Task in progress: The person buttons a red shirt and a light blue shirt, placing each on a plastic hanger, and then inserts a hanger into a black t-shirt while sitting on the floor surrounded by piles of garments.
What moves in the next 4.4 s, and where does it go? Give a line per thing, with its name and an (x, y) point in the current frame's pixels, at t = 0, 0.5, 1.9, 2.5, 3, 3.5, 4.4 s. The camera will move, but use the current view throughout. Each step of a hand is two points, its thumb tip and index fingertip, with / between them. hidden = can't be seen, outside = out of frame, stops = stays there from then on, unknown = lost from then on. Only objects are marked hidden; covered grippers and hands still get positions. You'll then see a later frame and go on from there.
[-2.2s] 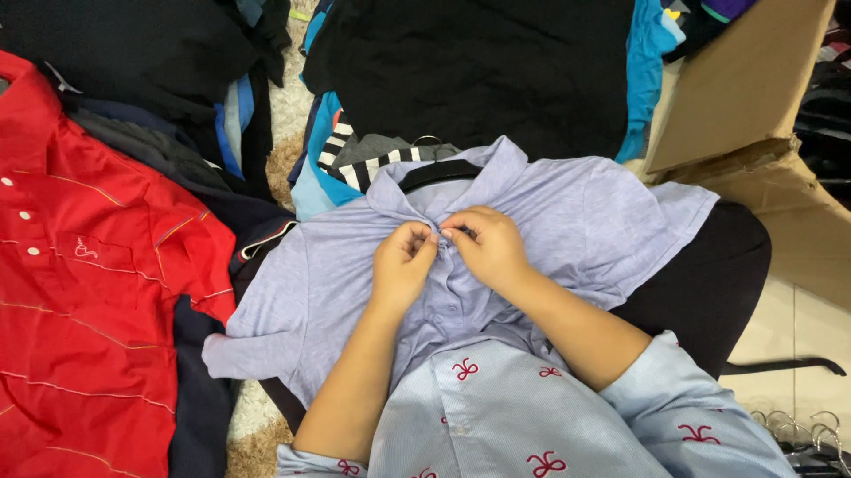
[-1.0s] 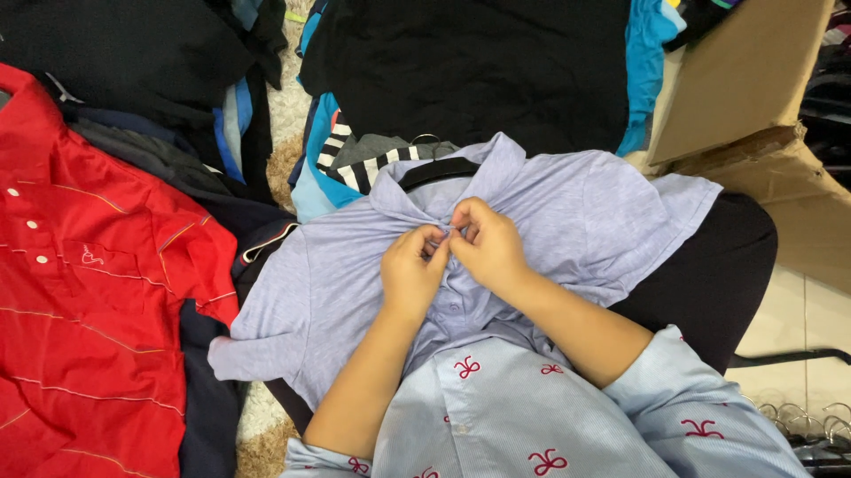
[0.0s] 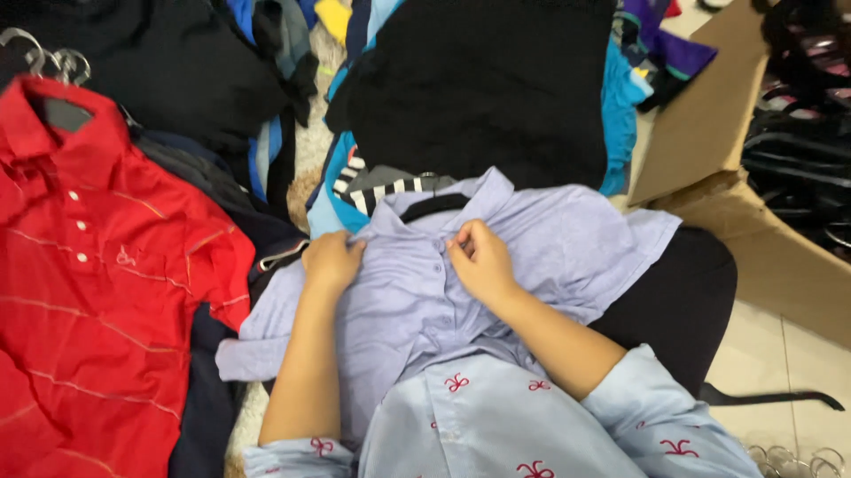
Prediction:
lavender polo shirt: (432, 300) (434, 355) (400, 299) (374, 257) (388, 243) outside outside
black plastic hanger: (435, 204) (433, 185) (527, 86) (642, 27) (621, 33) (370, 96) (49, 176)
gray shirt with neon green trim: (383, 177) (383, 177) hidden hidden hidden hidden (452, 204)
left hand: (361, 243)/(350, 240) (310, 238)/(306, 232) (366, 302)/(296, 288) (145, 325)/(193, 239) (341, 258)/(341, 239) outside (216, 324)/(189, 311)
right hand: (452, 244)/(462, 243) (544, 204)/(544, 190) (629, 173)/(624, 179) (677, 182)/(669, 169) (651, 189)/(651, 170) (116, 94)/(112, 55) (407, 185)/(407, 173)

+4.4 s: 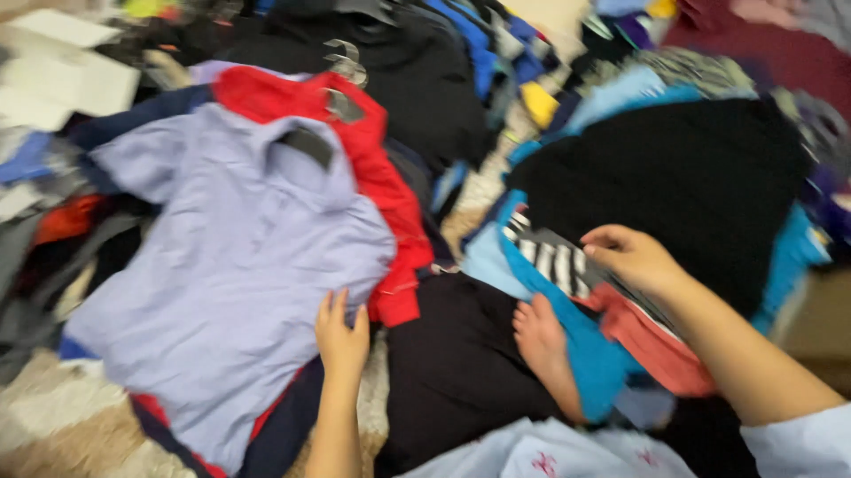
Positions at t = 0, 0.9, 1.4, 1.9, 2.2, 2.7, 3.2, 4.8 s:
lavender polo shirt: (239, 272) (432, 257) stops
black t-shirt: (665, 186) (665, 186) (749, 191) (652, 326) (581, 346) (542, 342) (705, 247) (586, 347)
gray shirt with neon green trim: (618, 281) (647, 338) (612, 336) (619, 248) stops
left hand: (363, 309)/(347, 290) (575, 340)/(564, 292) (594, 364)/(581, 310) (541, 319)/(528, 298) (482, 395)/(479, 400) (510, 256)/(479, 254) (433, 176)/(418, 173) (528, 329)/(516, 301)
right hand: (585, 251)/(583, 241) (593, 409)/(598, 416) (659, 295)/(654, 271) (714, 408)/(684, 367) (741, 340)/(739, 312) (693, 310)/(697, 297) outside outside

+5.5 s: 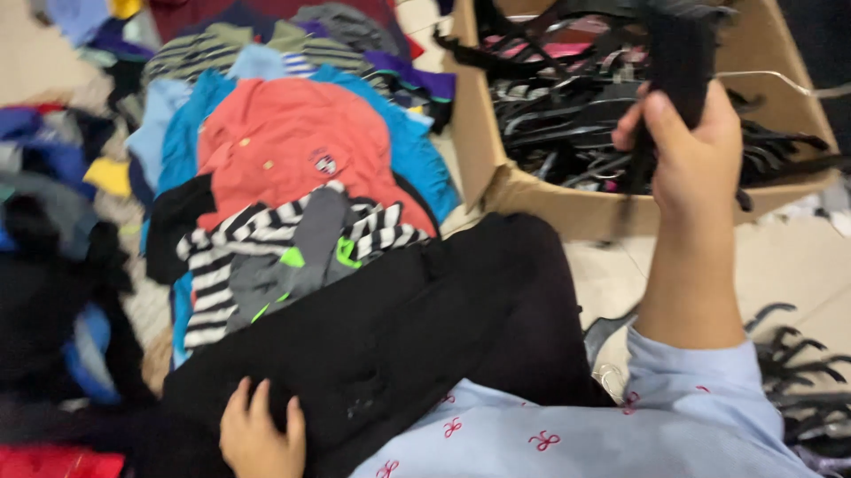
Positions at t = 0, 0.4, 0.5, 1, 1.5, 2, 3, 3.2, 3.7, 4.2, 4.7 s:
black t-shirt: (366, 345) (342, 384) (337, 393) (315, 393) (301, 397) (258, 436) (350, 396) (343, 388) (329, 376) (320, 385) (327, 393)
black plastic hanger: (678, 73) (419, 313) (404, 323) (453, 300) (421, 313) (376, 392) (283, 408) (278, 423) (270, 450) (259, 450) (276, 445)
left hand: (292, 400)/(264, 383) (294, 412)/(284, 397) (300, 413)/(293, 400) (280, 424)/(272, 399) (270, 430)/(270, 409) (326, 433)/(325, 404) (257, 468)/(243, 452) outside/(238, 473) outside/(236, 471) outside/(240, 468) outside/(249, 472)
right hand: (650, 97)/(665, 100) (437, 302)/(426, 299) (427, 314)/(409, 301) (476, 293)/(458, 281) (442, 306)/(426, 295) (390, 382)/(373, 373) (401, 349)/(427, 345) (435, 311)/(441, 309) (440, 332)/(430, 337) (404, 336)/(400, 342) (411, 348)/(410, 329)

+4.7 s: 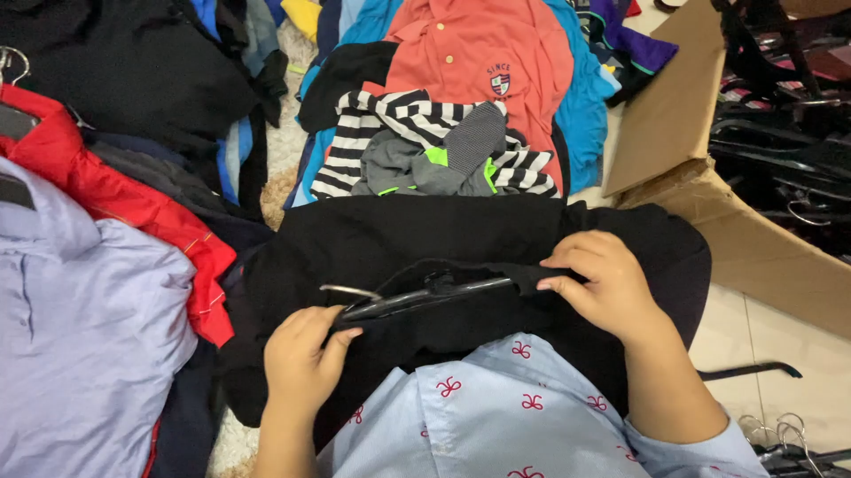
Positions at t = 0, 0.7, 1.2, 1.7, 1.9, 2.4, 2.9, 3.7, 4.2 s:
black t-shirt: (439, 285) (420, 317) (412, 291) (424, 248) (311, 231) (444, 243) (427, 245) outside outside
black plastic hanger: (386, 305) (484, 260) (539, 225) (589, 153) (618, 111) (592, 141) (575, 163) (165, 293) outside
left hand: (356, 326)/(349, 317) (304, 340)/(299, 320) (302, 341)/(271, 297) (315, 334)/(329, 305) (124, 351)/(124, 320) (345, 347)/(355, 341) (342, 325)/(339, 312) unknown
right hand: (535, 283)/(541, 265) (562, 265)/(567, 256) (614, 256)/(608, 241) (649, 239)/(643, 223) (640, 218)/(621, 200) (611, 264)/(587, 244) (620, 253)/(602, 250) (421, 368)/(395, 334) outside

